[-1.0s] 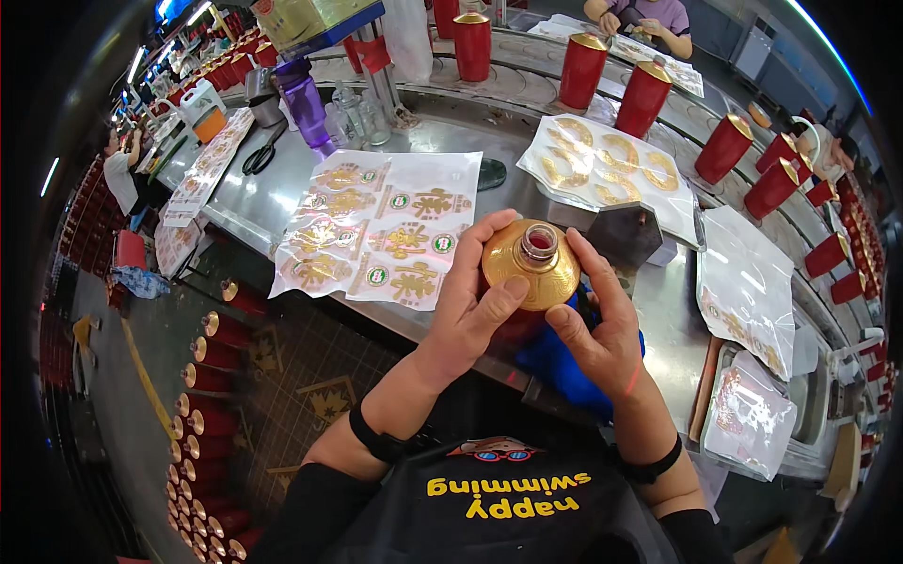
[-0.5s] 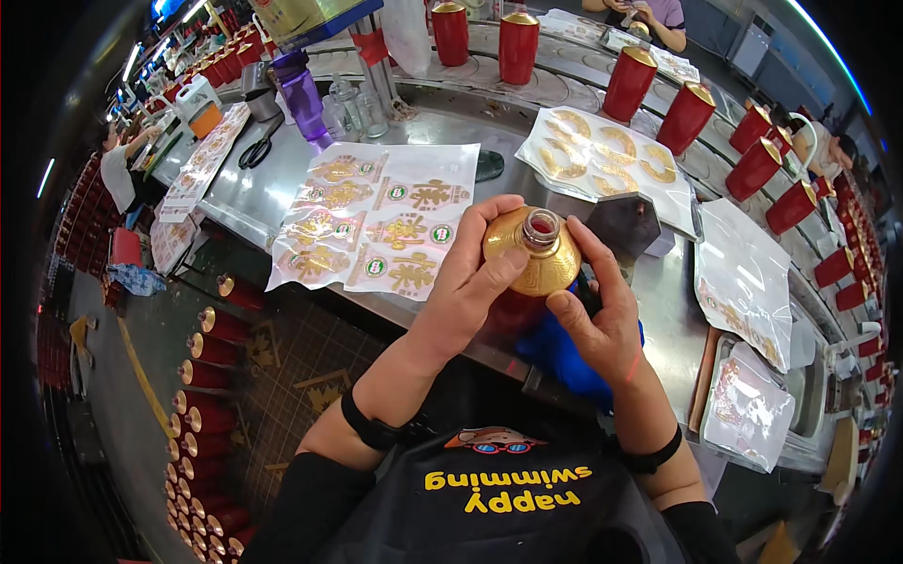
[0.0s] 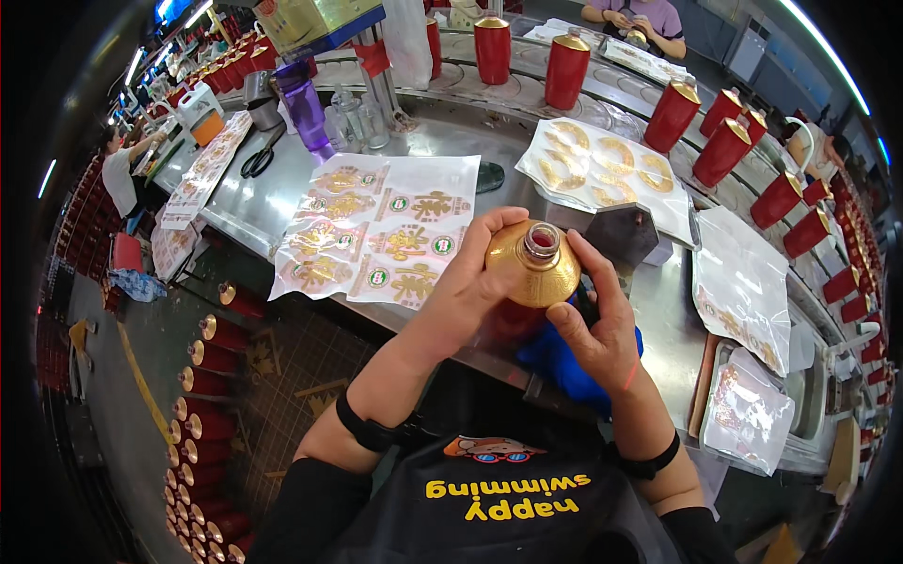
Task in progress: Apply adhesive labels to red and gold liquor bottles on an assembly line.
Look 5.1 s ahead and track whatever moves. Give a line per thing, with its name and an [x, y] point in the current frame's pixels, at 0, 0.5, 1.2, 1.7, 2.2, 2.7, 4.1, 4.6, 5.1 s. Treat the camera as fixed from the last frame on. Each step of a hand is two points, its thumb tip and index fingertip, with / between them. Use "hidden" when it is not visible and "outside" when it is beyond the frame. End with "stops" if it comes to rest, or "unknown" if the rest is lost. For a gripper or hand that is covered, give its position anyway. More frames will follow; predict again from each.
green scraper card: [583, 296] [583, 296] [583, 296] [583, 296] [583, 296] hidden hidden hidden [545, 319]
left hand: [529, 269]/[520, 217] [531, 276]/[524, 218] [528, 270]/[526, 216] [516, 264]/[525, 216] [513, 292]/[496, 226] [540, 332]/[564, 311] [528, 268]/[534, 221] [529, 285]/[530, 220] [532, 328]/[516, 225]

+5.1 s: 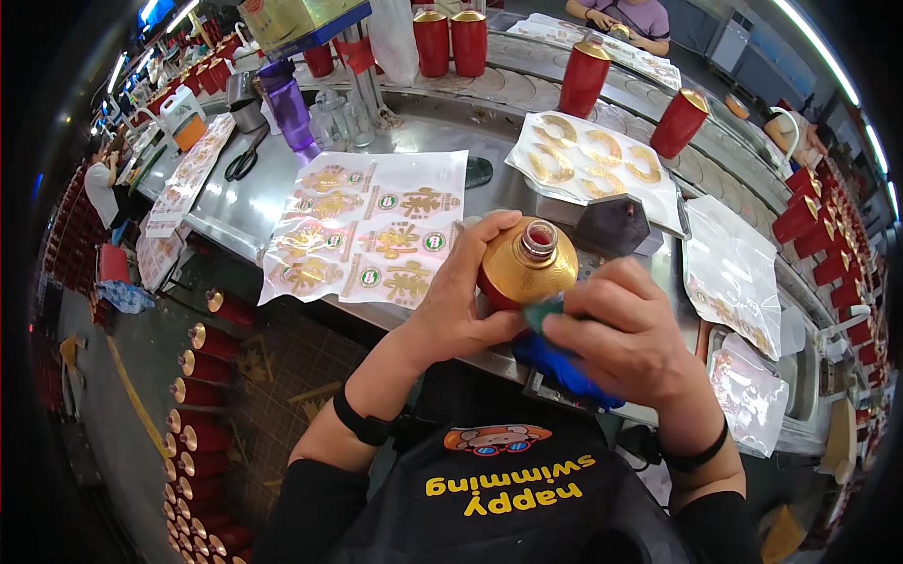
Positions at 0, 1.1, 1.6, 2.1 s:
green scraper card: [545, 312] [624, 270] [630, 307] [615, 308]
left hand: [531, 321]/[511, 219] [526, 321]/[508, 217] [297, 103]/[246, 98] [300, 101]/[262, 106]
right hand: [571, 329]/[565, 316] [620, 254]/[618, 239] [621, 303]/[625, 286] [615, 310]/[622, 296]

